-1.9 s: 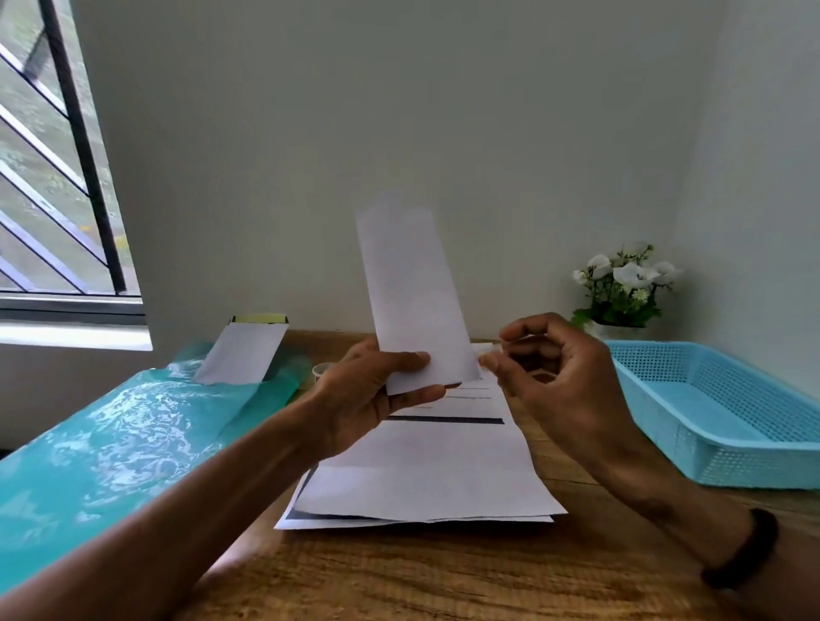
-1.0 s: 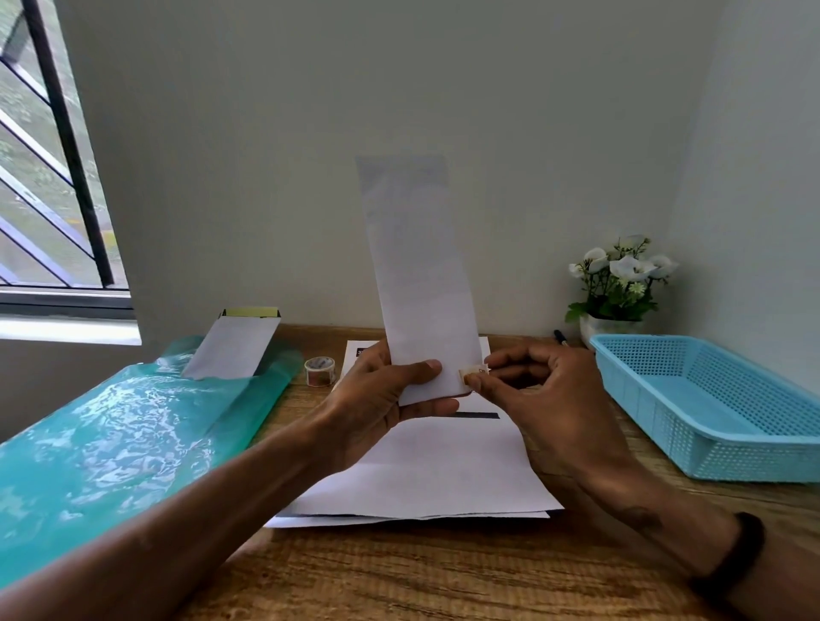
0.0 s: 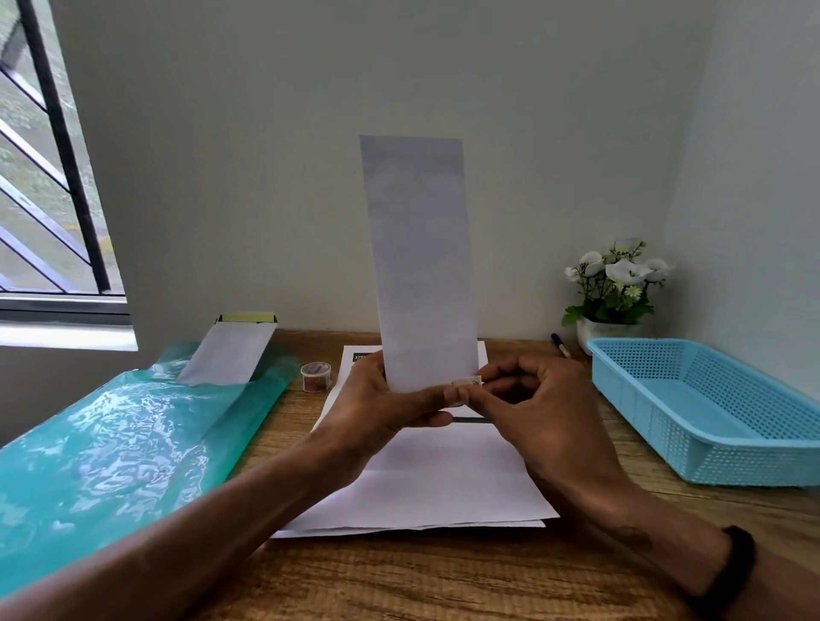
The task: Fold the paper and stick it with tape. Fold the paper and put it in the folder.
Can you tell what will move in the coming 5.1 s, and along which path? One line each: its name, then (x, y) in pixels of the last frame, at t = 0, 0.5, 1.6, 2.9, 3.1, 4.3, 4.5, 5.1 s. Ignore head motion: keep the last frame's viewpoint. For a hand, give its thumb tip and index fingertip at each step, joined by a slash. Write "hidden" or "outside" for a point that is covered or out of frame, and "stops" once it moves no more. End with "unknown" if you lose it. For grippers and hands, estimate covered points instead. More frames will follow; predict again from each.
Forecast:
white envelope: (420, 269) (413, 280) (412, 293) (453, 318) (498, 315) (736, 417) (750, 424) (709, 409)
small piece of printed tape: (466, 384) (459, 385) (454, 379) (407, 430) (389, 383) hidden hidden hidden
left hand: (458, 398)/(439, 351) (453, 390)/(430, 353) (450, 394)/(432, 358) (440, 299)/(429, 305) (485, 296)/(476, 290) (819, 508)/outside outside/(785, 431) (365, 371)/(364, 364)
right hand: (462, 385)/(478, 372) (470, 372)/(482, 351) (474, 383)/(479, 357) (511, 195)/(507, 167) (596, 210)/(579, 188) outside outside (457, 387)/(476, 373)

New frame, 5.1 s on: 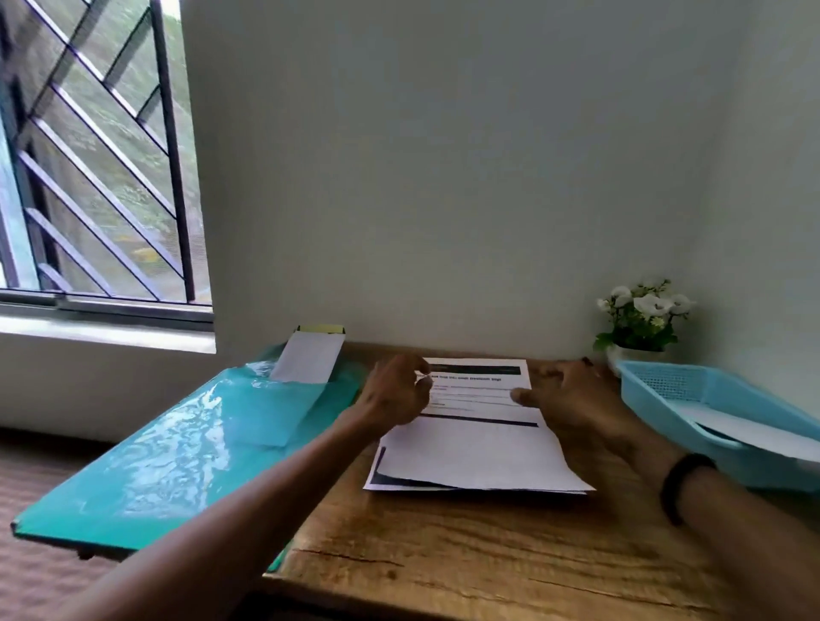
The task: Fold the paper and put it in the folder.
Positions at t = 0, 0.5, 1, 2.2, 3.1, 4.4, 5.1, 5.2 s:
printed white paper sheet: (477, 423) (474, 410) (488, 401) (486, 399) (476, 389) (486, 361) (477, 358) (475, 357)
left hand: (430, 377)/(426, 372) (416, 378)/(406, 374) (415, 361)/(403, 350) (425, 359)/(423, 354) (402, 360)/(409, 353) (413, 343)/(413, 344) (464, 366)/(467, 357) (464, 371)/(469, 362)
right hand: (506, 395)/(521, 385) (525, 386)/(533, 373) (538, 363)/(544, 360) (524, 374)/(530, 353) (546, 346)/(522, 356) (534, 364)/(530, 364) (491, 373)/(484, 361) (486, 376)/(480, 366)

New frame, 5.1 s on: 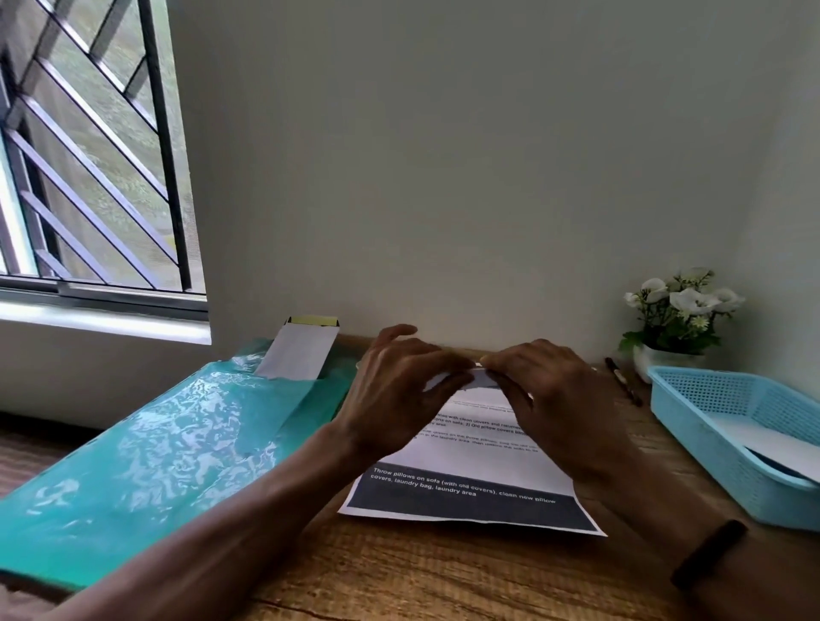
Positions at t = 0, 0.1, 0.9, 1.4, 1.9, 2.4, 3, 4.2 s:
printed white paper sheet: (474, 371) (472, 370) (496, 386) (485, 429) (471, 432) stops
white envelope with yellow flap: (297, 351) (297, 351) (297, 351) (299, 347) (298, 344) (286, 338) (289, 346) (356, 298)
left hand: (466, 371)/(471, 359) (466, 376)/(473, 365) (386, 327)/(386, 342) (326, 363)/(278, 347) (322, 359)/(279, 330) (311, 355)/(269, 329) (320, 359)/(261, 343) (341, 282)/(340, 277)
right hand: (498, 379)/(490, 364) (493, 382)/(485, 370) (548, 392)/(542, 371) (520, 408)/(524, 383) (504, 416)/(503, 402) (498, 422)/(499, 412) (498, 423)/(500, 421) (497, 420)/(498, 419)

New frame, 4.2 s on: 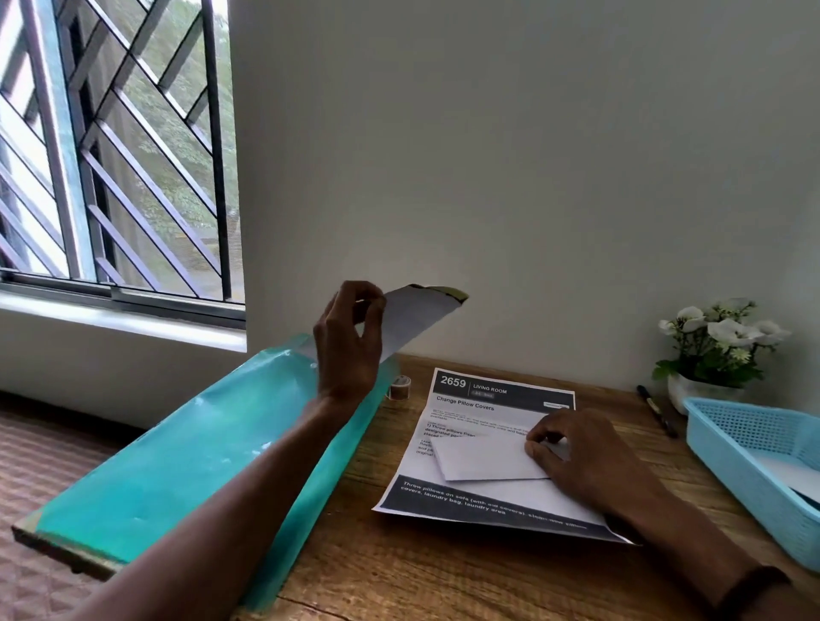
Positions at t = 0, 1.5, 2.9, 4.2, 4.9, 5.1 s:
printed white paper sheet: (500, 458) (517, 456) (517, 456) (540, 366) (543, 359) (542, 358)
white envelope with yellow flap: (397, 318) (557, 352) (471, 351) (357, 385) stops
green plastic folder bag: (218, 448) (271, 435) (238, 456) stops
white envelope with yellow flap: hidden (363, 324) (392, 338) stops
left hand: (380, 300)/(380, 295) (263, 347)/(252, 352) (490, 397)/(474, 295) (408, 331)/(388, 356) (394, 322)/(380, 363) (388, 320)/(377, 360)
right hand: (527, 443)/(528, 442) (572, 382)/(574, 385) (536, 411)/(541, 389) (594, 382)/(602, 365) (593, 385)/(609, 372) (590, 390)/(602, 376)

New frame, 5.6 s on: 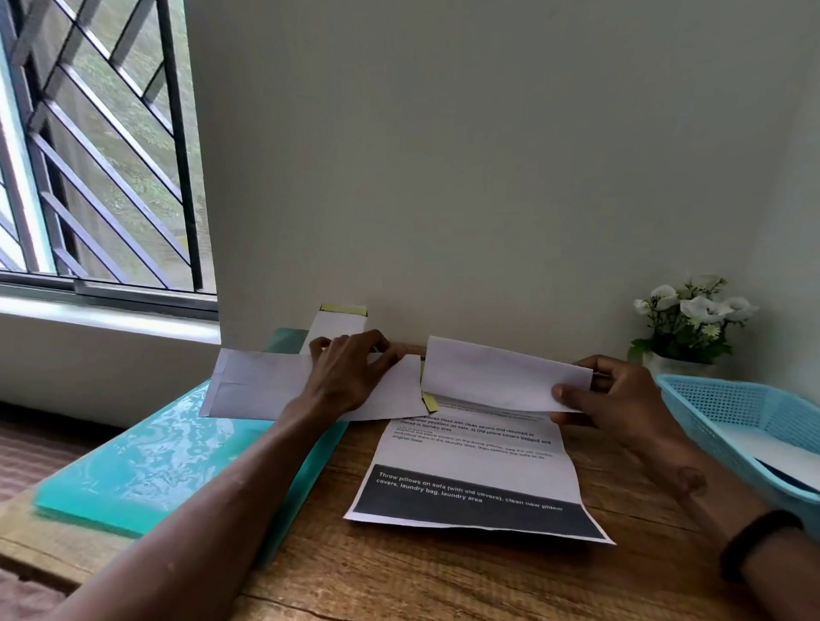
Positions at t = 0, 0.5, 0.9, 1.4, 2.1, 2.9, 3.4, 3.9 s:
printed white paper sheet: (505, 375) (500, 374) (490, 376) (493, 403) (525, 381) (507, 368) hidden hidden
white envelope with yellow flap: (314, 385) (302, 404) (304, 405) (315, 392) (384, 363) (388, 359) (408, 365) (488, 457)
left hand: (404, 348)/(392, 348) (389, 337)/(396, 331) (386, 326)/(391, 322) (417, 344)/(423, 341) (449, 404)/(443, 323) (452, 393)/(446, 317) (470, 397)/(463, 321) (498, 353)/(487, 348)
right hand: (553, 394)/(562, 382) (548, 394)/(556, 383) (538, 392)/(551, 387) (538, 421)/(531, 389) (537, 385)/(543, 367) (515, 371)/(511, 364) (483, 385)/(480, 371) (555, 371)/(563, 354)

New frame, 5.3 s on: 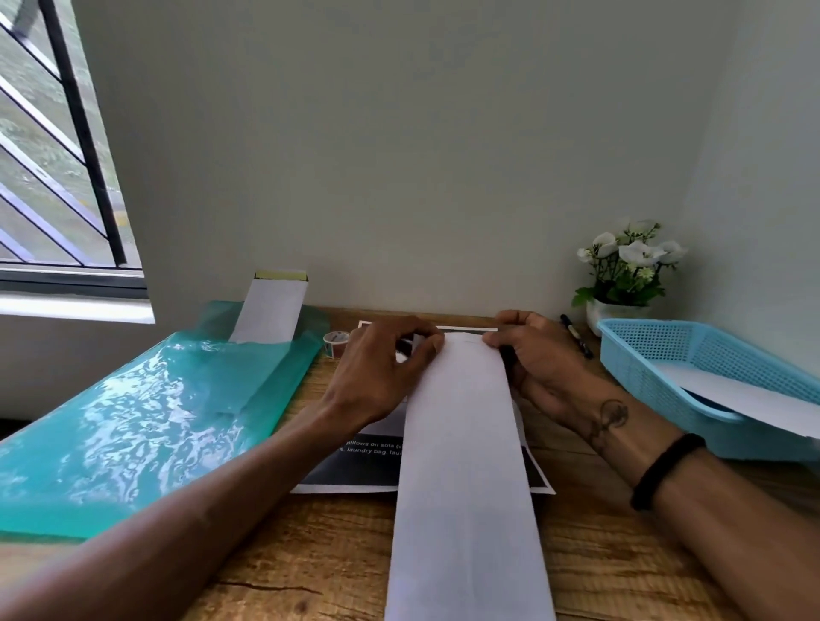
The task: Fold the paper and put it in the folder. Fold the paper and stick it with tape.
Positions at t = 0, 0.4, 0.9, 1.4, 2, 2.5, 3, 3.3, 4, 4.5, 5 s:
white envelope with yellow flap: (466, 467) (422, 437) (449, 431) (453, 425) (461, 435) stops
small roll of printed tape: (337, 343) (337, 343) (337, 343) (335, 344) (392, 311) (441, 331) (452, 323) (450, 326) (455, 348) (457, 352) (465, 349)
left hand: (439, 335)/(439, 334) (422, 292)/(445, 327) (394, 326)/(401, 337) (353, 346)/(322, 307) (404, 327)/(400, 293) (442, 350)/(443, 281) (438, 333)/(436, 312) (433, 326)/(432, 318) (439, 336)/(457, 316) (445, 340)/(444, 332) (443, 331)/(435, 333)
right hand: (484, 337)/(490, 318) (457, 312)/(459, 313) (455, 356)/(469, 341) (470, 347)/(475, 348) (451, 319)/(460, 311) (441, 352)/(444, 316) (455, 345)/(454, 315) (451, 352)/(454, 304) (444, 372)/(445, 327) (458, 354)/(455, 336) (462, 341)/(468, 340)

